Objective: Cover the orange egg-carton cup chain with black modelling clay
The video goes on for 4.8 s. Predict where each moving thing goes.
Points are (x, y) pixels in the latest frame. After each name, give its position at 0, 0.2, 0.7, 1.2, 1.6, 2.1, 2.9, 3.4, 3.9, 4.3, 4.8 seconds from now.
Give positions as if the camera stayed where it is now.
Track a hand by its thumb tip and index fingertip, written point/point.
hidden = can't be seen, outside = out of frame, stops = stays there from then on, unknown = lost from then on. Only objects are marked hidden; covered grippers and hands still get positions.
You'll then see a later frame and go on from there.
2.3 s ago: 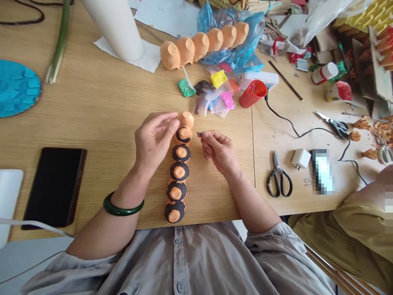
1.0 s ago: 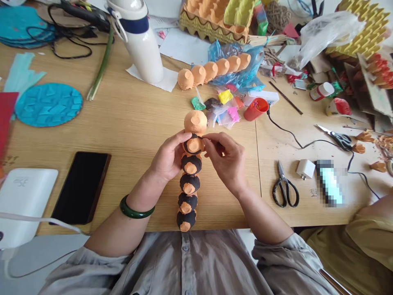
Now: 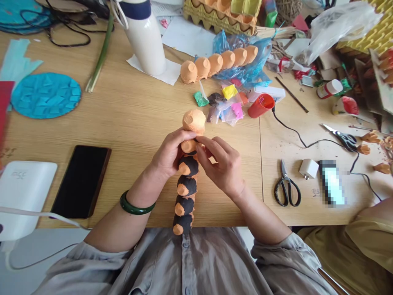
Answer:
orange egg-carton cup chain with black clay bands: (187, 173) (187, 173) (188, 171) (188, 168) (190, 173) (195, 174) (192, 179) (195, 179) stops
left hand: (199, 131)/(193, 137) (195, 132)/(188, 140) (193, 131)/(186, 137) (193, 129)/(187, 133) (208, 129)/(204, 135) (213, 136)/(212, 141) (214, 149)/(207, 150) (220, 150)/(213, 150) (219, 155)/(217, 143) (218, 153)/(217, 138) (217, 149)/(219, 141)
right hand: (198, 147)/(190, 142) (199, 151)/(188, 141) (199, 158)/(186, 139) (195, 159)/(189, 138) (210, 130)/(205, 140) (212, 138)/(212, 151) (208, 140)/(205, 150) (211, 138)/(207, 147) (216, 137)/(210, 145) (217, 134)/(213, 146) (220, 133)/(214, 143)

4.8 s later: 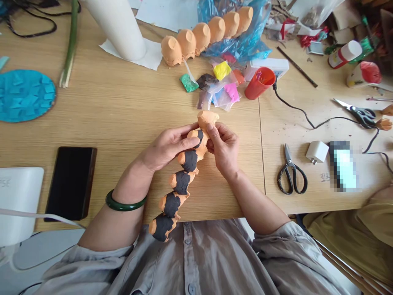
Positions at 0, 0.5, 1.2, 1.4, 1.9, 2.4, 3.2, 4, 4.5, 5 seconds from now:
orange egg-carton cup chain with black clay bands: (185, 170) (189, 171) (190, 164) (191, 159) (188, 162) (182, 168) (188, 166) (183, 167) stops
left hand: (206, 138)/(211, 129) (208, 147)/(210, 134) (203, 141)/(204, 122) (201, 137)/(200, 117) (195, 135)/(199, 119) (198, 137)/(197, 120) (199, 136)/(198, 124) (200, 146)/(200, 131) (200, 141)/(198, 136) (201, 135)/(203, 131)
right hand: (207, 118)/(205, 132) (205, 118)/(206, 132) (202, 117)/(207, 133) (198, 122)/(208, 141) (199, 123)/(206, 141) (195, 129)/(201, 146) (197, 123)/(203, 143) (193, 129)/(202, 149) (193, 129)/(202, 150) (197, 129)/(204, 149)

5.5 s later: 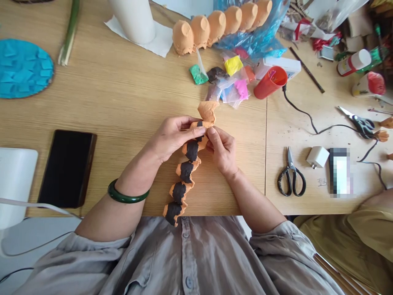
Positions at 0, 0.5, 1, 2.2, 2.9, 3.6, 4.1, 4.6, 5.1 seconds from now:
orange egg-carton cup chain with black clay bands: (189, 161) (191, 161) (188, 164) (187, 153) (186, 157) (188, 158) (189, 159) (185, 160) (185, 159)
left hand: (217, 127)/(207, 128) (215, 123)/(210, 130) (206, 127)/(203, 125) (203, 117)/(203, 104) (206, 129)/(205, 112) (205, 139)/(205, 113) (205, 136)/(208, 116) (207, 133)/(208, 119) (209, 135)/(208, 118)
right hand: (209, 125)/(207, 145) (218, 109)/(217, 137) (207, 116)/(217, 140) (211, 106)/(217, 128) (208, 107)/(215, 134) stops

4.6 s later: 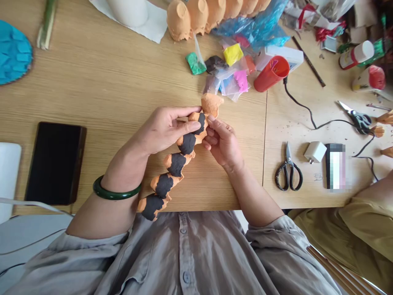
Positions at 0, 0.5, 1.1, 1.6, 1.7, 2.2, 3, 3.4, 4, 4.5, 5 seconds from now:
orange egg-carton cup chain with black clay bands: (182, 155) (182, 153) (188, 152) (188, 153) (182, 149) (179, 136) (180, 143) (181, 141) (182, 140) (179, 144) (179, 144)
left hand: (206, 127)/(206, 112) (208, 128)/(206, 110) (203, 111)/(201, 99) (204, 110)/(207, 112) (201, 107)/(203, 106) (191, 89)/(181, 108) (182, 96)/(186, 106) (188, 95)/(186, 107) (192, 96)/(194, 99) (191, 110)/(186, 102) (204, 116)/(206, 116)
right hand: (205, 101)/(212, 129) (205, 101)/(211, 129) (210, 102)/(216, 126) (206, 105)/(212, 126) (207, 113)/(209, 119) (215, 104)/(215, 113) (199, 118)/(201, 119) (202, 117)/(201, 117) (207, 112)/(209, 112) (205, 113)/(206, 114) (204, 111)/(204, 125)

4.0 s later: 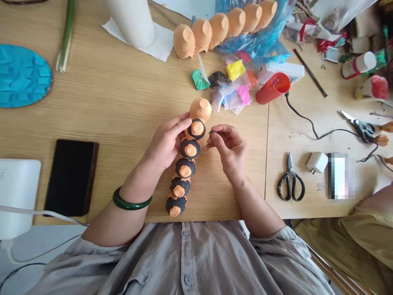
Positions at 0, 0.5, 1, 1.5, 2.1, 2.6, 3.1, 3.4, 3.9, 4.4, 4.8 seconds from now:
small piece of black modelling clay: (211, 133) (210, 133) (208, 133) (206, 134) (205, 136) (209, 135) (209, 137) (209, 139) (207, 133) (203, 135) hidden
left hand: (197, 117)/(198, 117) (195, 126)/(190, 117) (208, 135)/(210, 135) (207, 131)/(208, 131) (200, 121)/(199, 124) (200, 120)/(192, 121) (206, 132)/(204, 139) (209, 135)/(202, 146) (201, 139)/(191, 118) (211, 123)/(202, 130) (203, 125)/(200, 135)
right hand: (211, 133)/(212, 130) (209, 132)/(210, 130) (209, 132)/(207, 141) (210, 133)/(206, 139) (208, 132)/(204, 138) (212, 131)/(205, 129) (204, 138)/(201, 129) (204, 141)/(201, 138) (207, 131)/(206, 133) (207, 140)/(199, 135) (209, 141)/(195, 134)

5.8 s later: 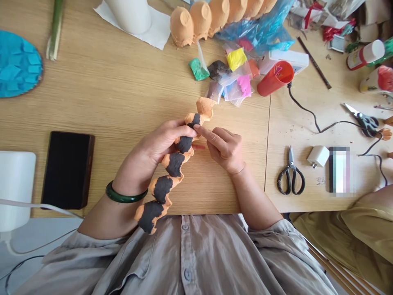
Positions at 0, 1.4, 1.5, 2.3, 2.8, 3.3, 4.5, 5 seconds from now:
orange egg-carton cup chain with black clay bands: (177, 157) (185, 160) (186, 160) (178, 157) (184, 159) (186, 158) (182, 155) (186, 161)
left hand: (203, 136)/(198, 132) (198, 127)/(197, 135) (198, 127)/(197, 135) (199, 124)/(198, 135) (202, 126)/(204, 128) (206, 125)/(201, 128) (200, 117)/(201, 123) (208, 125)/(205, 132)
right hand: (209, 134)/(192, 127) (197, 134)/(205, 139) (197, 134)/(206, 139) (212, 121)/(211, 142) (197, 133)/(201, 136) (200, 128)/(202, 133) (211, 119)/(205, 126) (212, 122)/(217, 136)

